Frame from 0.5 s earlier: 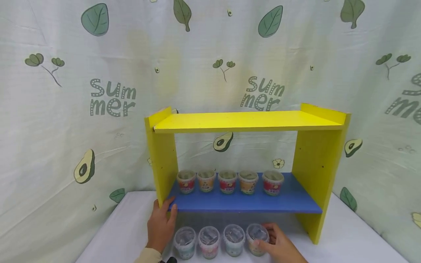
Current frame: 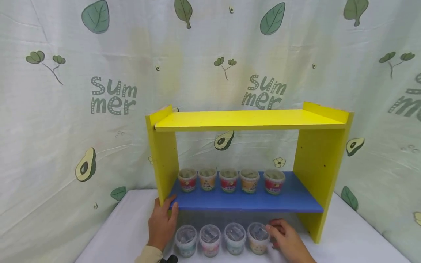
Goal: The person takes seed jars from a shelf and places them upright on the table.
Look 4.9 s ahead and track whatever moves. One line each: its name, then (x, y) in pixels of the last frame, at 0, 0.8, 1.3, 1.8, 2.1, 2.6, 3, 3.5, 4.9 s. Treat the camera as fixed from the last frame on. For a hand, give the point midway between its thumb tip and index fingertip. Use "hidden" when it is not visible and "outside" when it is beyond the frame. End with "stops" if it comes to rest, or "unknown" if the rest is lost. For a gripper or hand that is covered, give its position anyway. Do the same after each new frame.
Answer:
right hand: (271, 228) (282, 225) (285, 207) (291, 183) (288, 176) (284, 175) stops

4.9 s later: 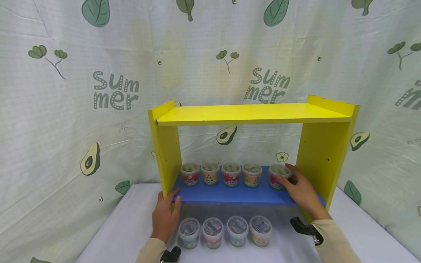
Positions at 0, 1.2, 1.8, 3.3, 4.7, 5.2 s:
red-label seed jar: (280, 176) (291, 182) (294, 194) (295, 224) (288, 232) (285, 232)
right hand: (287, 171) (300, 177) (302, 188) (301, 217) (296, 228) (293, 230)

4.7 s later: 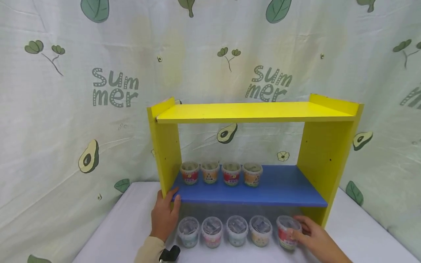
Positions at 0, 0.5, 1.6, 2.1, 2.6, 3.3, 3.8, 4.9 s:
right hand: (296, 228) (293, 230) (292, 227) (299, 219) (306, 210) (289, 186) (274, 173) (260, 169)

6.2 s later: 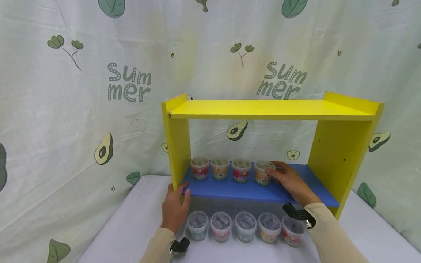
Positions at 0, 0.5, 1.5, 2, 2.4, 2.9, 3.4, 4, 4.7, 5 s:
orange-label seed jar: (264, 172) (274, 170) (271, 177) (249, 190) (231, 206) (212, 225) (204, 238) (201, 245) stops
right hand: (273, 167) (285, 166) (283, 174) (259, 183) (239, 197) (218, 217) (209, 230) (205, 238) (201, 244) (200, 244)

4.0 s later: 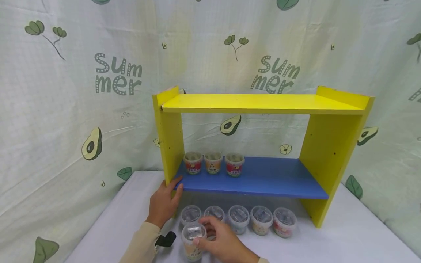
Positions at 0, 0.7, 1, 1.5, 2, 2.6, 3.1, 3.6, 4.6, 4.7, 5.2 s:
right hand: (198, 234) (194, 240) (193, 240) (194, 241) (194, 241) (200, 237) (203, 234) (209, 227) (228, 197) (231, 192) (246, 174)

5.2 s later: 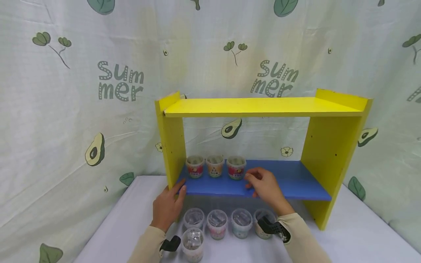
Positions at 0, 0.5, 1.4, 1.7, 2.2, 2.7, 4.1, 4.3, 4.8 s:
red-label seed jar: (236, 167) (236, 167) (236, 168) (236, 167) (237, 168) (240, 167) (242, 175) (241, 179) (242, 184)
right hand: (248, 176) (246, 166) (240, 162) (240, 162) (242, 162) (247, 161) (248, 169) (248, 173) (249, 180)

